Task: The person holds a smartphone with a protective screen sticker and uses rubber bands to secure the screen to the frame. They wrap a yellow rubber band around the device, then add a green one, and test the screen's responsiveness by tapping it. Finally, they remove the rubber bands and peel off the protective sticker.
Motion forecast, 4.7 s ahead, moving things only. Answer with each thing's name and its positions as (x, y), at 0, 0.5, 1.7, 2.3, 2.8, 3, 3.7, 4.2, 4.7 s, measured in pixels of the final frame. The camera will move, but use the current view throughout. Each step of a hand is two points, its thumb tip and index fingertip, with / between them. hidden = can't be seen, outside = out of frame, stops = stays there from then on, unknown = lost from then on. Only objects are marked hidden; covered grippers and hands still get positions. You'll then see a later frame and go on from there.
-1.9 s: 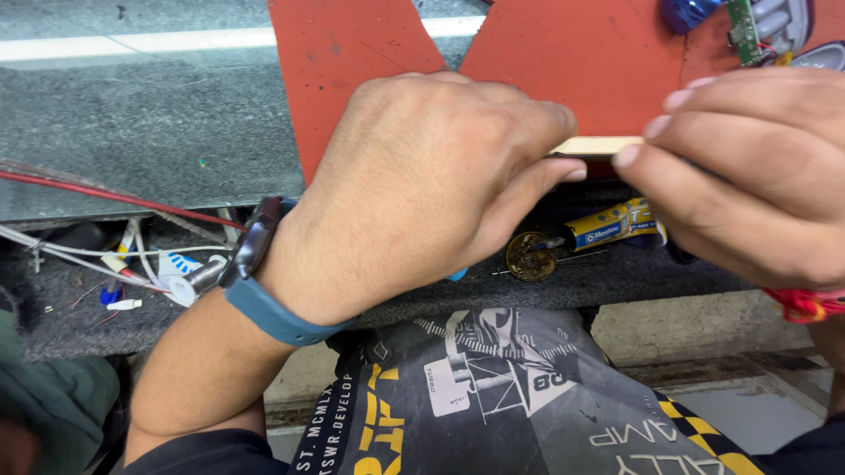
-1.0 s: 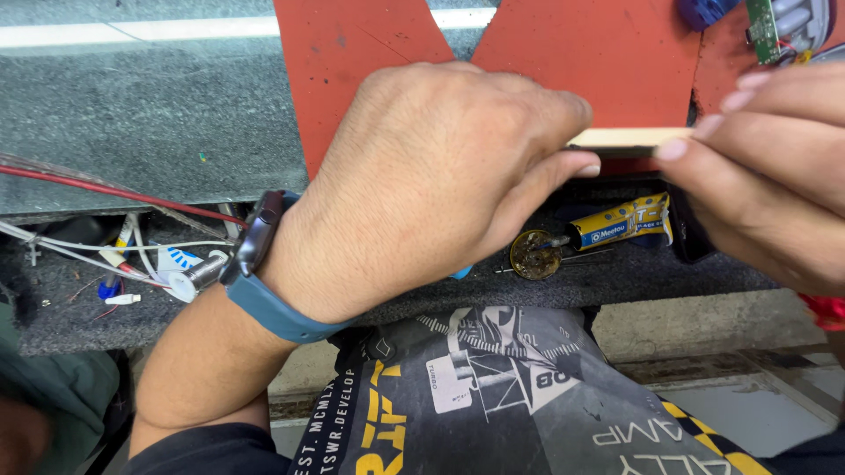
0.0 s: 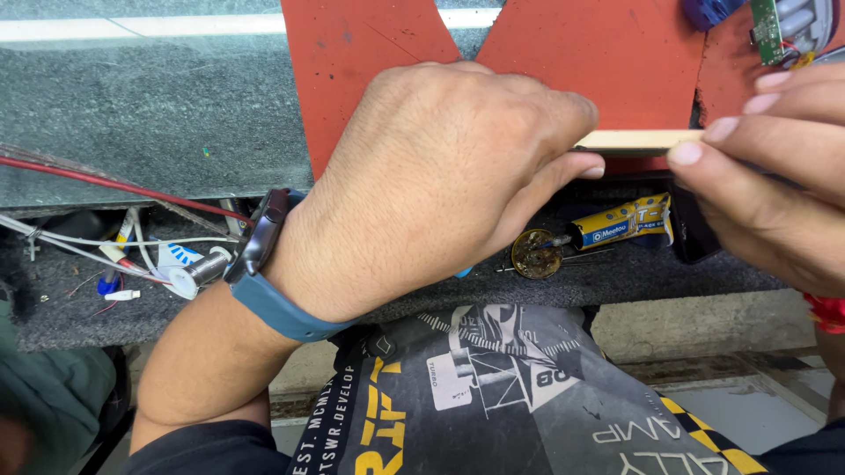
gold-edged smartphone: (634, 140) (611, 135) (652, 137) (638, 131) (622, 138) (599, 132) (627, 130) (618, 131) (559, 132)
left hand: (593, 165)/(551, 145) (593, 165)/(548, 144) (594, 163)/(555, 140) (597, 161)/(566, 129) (584, 168)/(551, 140) (576, 164)/(546, 131) (565, 156)/(527, 141) (559, 151)/(533, 138) (568, 159)/(532, 131)
right hand: (679, 171)/(658, 161) (651, 178)/(635, 162) (717, 170)/(724, 140) (687, 178)/(674, 159) (615, 169)/(597, 156) (624, 174)/(599, 151) (606, 197)/(582, 162) (603, 198)/(583, 160) (597, 157)/(596, 117)

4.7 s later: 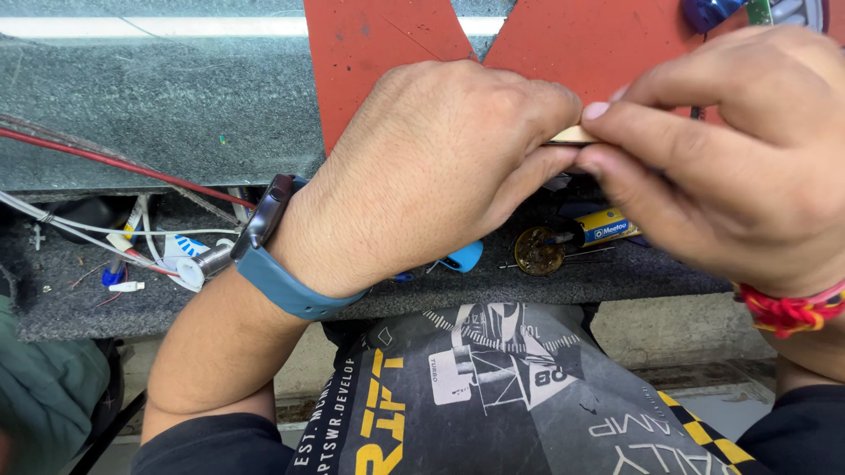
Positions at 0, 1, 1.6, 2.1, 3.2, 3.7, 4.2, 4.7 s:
gold-edged smartphone: (573, 136) (488, 137) (509, 136) (497, 132) (506, 138) (501, 134) (474, 133) (474, 132)
left hand: (583, 160)/(548, 134) (525, 159)/(526, 131) (531, 162)/(514, 147) (530, 158)/(513, 147) (529, 164)/(511, 149) (524, 163)/(512, 145) (525, 158)/(501, 142) (521, 161)/(493, 141)
right hand: (606, 161)/(608, 122) (522, 147)/(552, 119) (534, 133)/(539, 112) (531, 139)/(547, 112) (543, 141)/(541, 119) (525, 143)/(535, 119) (500, 141)/(535, 115) (502, 144)/(540, 119)

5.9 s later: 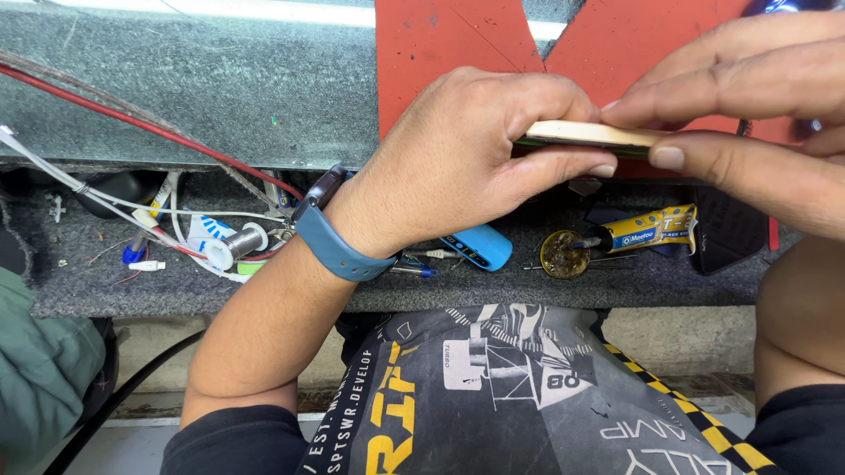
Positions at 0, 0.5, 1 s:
gold-edged smartphone: (602, 137) (603, 135) (560, 127)
left hand: (606, 169)/(591, 143) (596, 172)/(583, 149) (588, 157)/(595, 124)
right hand: (658, 152)/(620, 115) (606, 92)/(612, 86) (593, 141)/(589, 118)

